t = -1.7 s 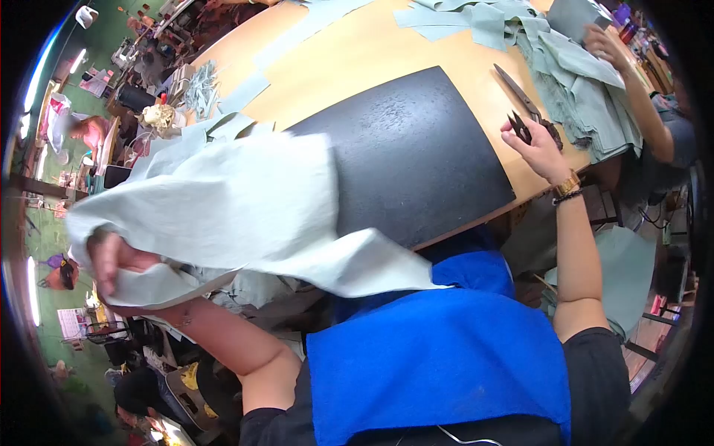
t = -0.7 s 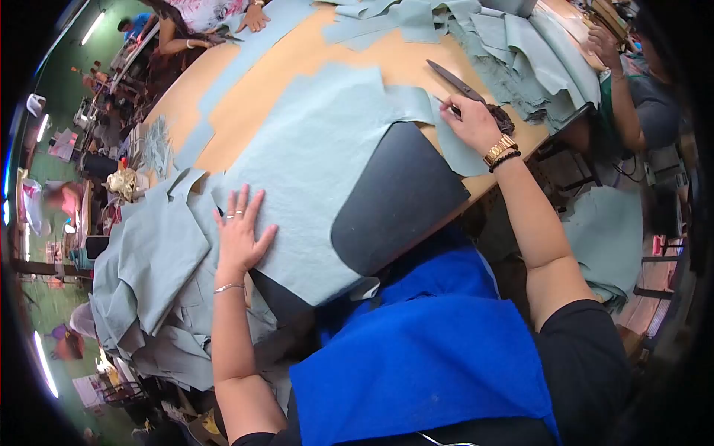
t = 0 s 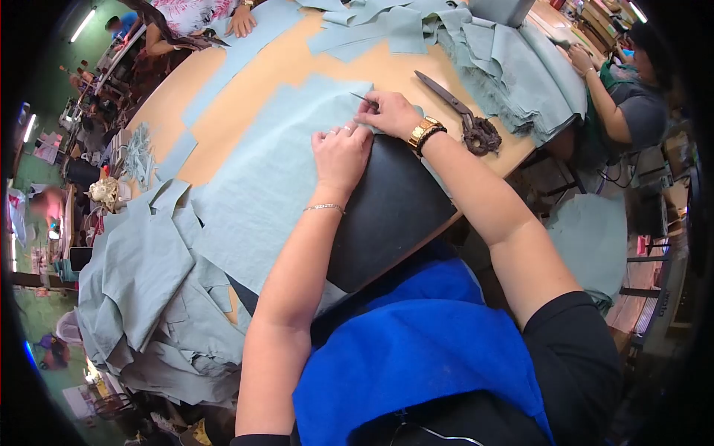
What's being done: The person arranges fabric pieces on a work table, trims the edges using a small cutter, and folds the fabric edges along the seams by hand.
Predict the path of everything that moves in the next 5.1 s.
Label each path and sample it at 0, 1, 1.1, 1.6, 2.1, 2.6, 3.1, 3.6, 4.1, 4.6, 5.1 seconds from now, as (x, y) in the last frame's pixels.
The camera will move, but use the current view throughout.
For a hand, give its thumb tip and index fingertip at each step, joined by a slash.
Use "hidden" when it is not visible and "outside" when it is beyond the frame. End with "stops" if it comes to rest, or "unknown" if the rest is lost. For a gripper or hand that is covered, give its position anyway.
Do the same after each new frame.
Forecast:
pale green fabric garment panel: (273, 178) (289, 187) (288, 182) (271, 192) (273, 189) (272, 191) (277, 186) (267, 175) (261, 172) (260, 176) (256, 179)
small black thread snips: (367, 103) (313, 239) (312, 232) (305, 247) (309, 244) (310, 250) (304, 248) (384, 184) (366, 174) stops
left hand: (369, 137)/(364, 137) (293, 259)/(293, 253) (294, 255)/(293, 246) (255, 260)/(243, 243) (254, 262)/(237, 243) (253, 260)/(237, 241) (254, 271)/(239, 255) (322, 192)/(319, 184) (315, 183)/(313, 180) stops
right hand: (358, 119)/(364, 113) (307, 246)/(307, 249) (317, 224)/(308, 238) (294, 233)/(294, 253) (301, 231)/(302, 252) (299, 235)/(302, 256) (301, 242)/(308, 259) (381, 166)/(367, 182) (364, 158)/(351, 176) (362, 157)/(350, 175) (362, 164)/(351, 180)

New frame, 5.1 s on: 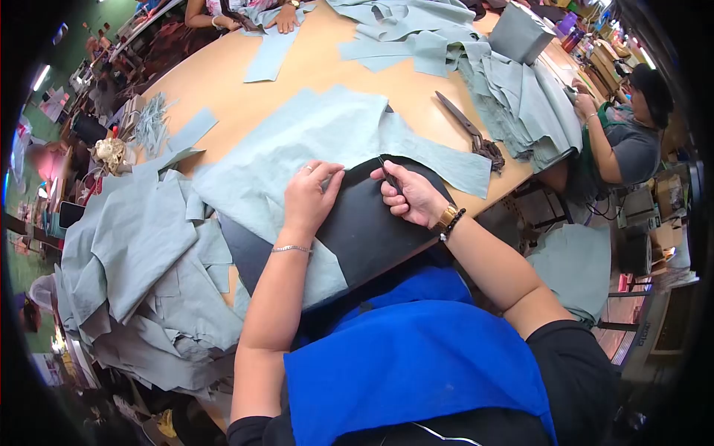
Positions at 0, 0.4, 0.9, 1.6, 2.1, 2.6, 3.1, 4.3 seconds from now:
pale green fabric garment panel: (284, 159) (275, 195) (291, 228) (316, 235) (324, 231) (326, 232) (318, 233) (306, 243)
small black thread snips: (389, 175) (415, 140) (442, 105) stops
left hand: (339, 174)/(339, 172) (316, 212)/(304, 197) (277, 178)/(240, 150) (364, 213)/(350, 193) (357, 199)/(354, 183) (335, 187)/(348, 185) (329, 185)/(342, 183) (279, 186)/(272, 175)
right hand: (386, 162)/(373, 176) (413, 137)/(407, 149) (369, 210)/(376, 179) (446, 131)/(436, 124) (381, 180)/(374, 178) (390, 186)/(380, 183) (377, 196)/(366, 180) (400, 212)/(399, 202)

